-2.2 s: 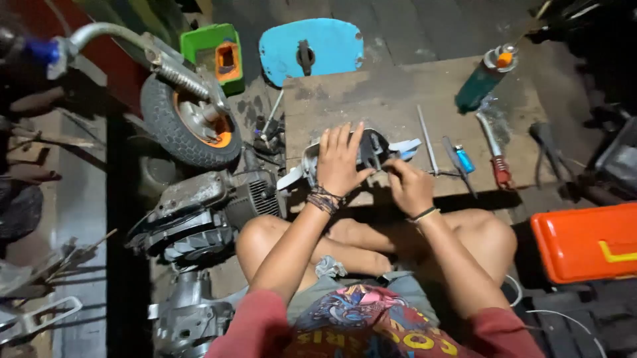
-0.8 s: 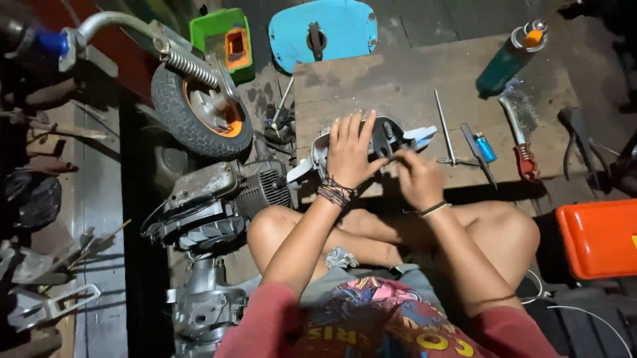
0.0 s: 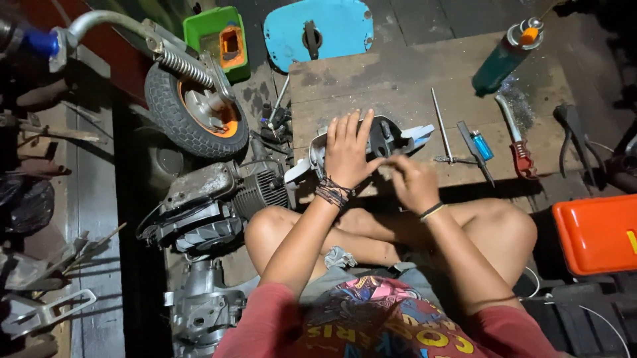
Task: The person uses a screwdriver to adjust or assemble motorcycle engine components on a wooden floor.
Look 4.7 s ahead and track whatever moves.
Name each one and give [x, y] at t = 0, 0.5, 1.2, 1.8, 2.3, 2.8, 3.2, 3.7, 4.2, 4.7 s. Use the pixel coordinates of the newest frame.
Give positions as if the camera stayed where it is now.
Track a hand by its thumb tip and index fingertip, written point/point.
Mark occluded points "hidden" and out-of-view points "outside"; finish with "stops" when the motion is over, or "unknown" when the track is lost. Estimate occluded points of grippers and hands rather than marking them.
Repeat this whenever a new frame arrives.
small flat gray hand tool: [385, 165] [391, 163] [392, 162] [393, 162] [396, 158] [395, 158] [386, 167] [390, 168] [397, 164] [398, 172]
right hand: [395, 172]/[389, 161] [399, 171]/[390, 162] [404, 168]/[393, 157] [403, 170]/[392, 159] [405, 169]/[393, 157] [406, 167]/[394, 158] [394, 180]/[383, 168] [398, 174]/[389, 165] [407, 172]/[396, 163] [403, 188]/[395, 176]

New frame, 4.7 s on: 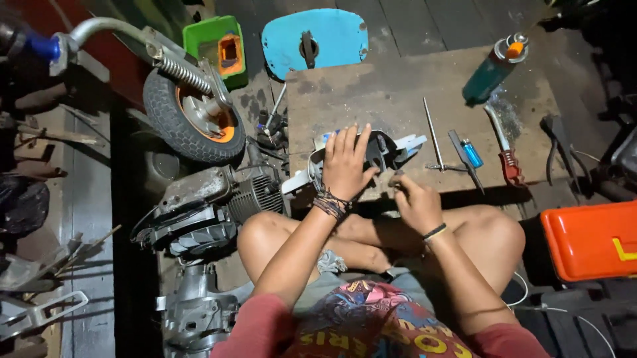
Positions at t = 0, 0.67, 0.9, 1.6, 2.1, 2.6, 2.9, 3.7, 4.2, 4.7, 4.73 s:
small flat gray hand tool: [394, 180] [394, 177] [393, 172] [391, 177] [384, 176] [385, 177] [387, 181] [389, 178] [386, 180] [389, 177] [400, 168]

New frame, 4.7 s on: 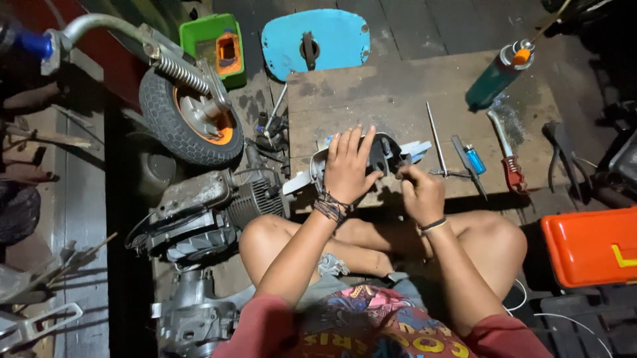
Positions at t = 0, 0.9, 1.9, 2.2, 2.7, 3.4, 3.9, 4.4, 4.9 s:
small flat gray hand tool: [402, 170] [401, 170] [397, 172] [396, 175] [398, 167] [390, 175] stops

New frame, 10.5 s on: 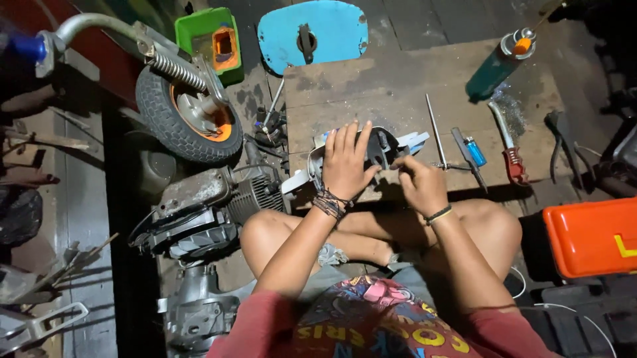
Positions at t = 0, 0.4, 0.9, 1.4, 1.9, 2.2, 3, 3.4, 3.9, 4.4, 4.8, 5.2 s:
small flat gray hand tool: [398, 163] [384, 177] [389, 172] [396, 166] [396, 165] [395, 168] [395, 167] [393, 165] [396, 163] [388, 175] [392, 172] [385, 174]
right hand: [406, 177]/[395, 169] [393, 187]/[382, 178] [398, 182]/[388, 172] [403, 179]/[393, 170] [403, 177]/[393, 167] [402, 181]/[392, 171] [405, 177]/[393, 168] [401, 178]/[390, 167] [405, 178]/[394, 168] [400, 186]/[387, 175] [401, 184]/[390, 174] [392, 189]/[382, 179]

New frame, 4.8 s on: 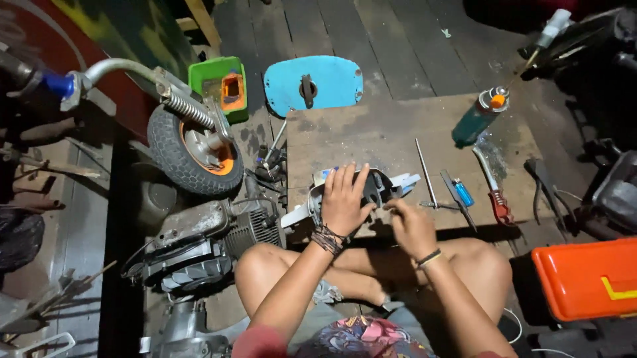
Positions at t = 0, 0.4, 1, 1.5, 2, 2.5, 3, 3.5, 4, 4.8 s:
small flat gray hand tool: [388, 207] [381, 209] [382, 213] [390, 199] [380, 208] [377, 211] [386, 201] [371, 208] [379, 206] [389, 199]
right hand: [397, 218]/[386, 209] [389, 224]/[379, 214] [394, 228]/[387, 214] [400, 214]/[391, 204] [388, 220]/[378, 213] [387, 222]/[376, 213] [395, 214]/[383, 206] [384, 222]/[372, 212] [389, 219]/[378, 209] [397, 212]/[386, 204]

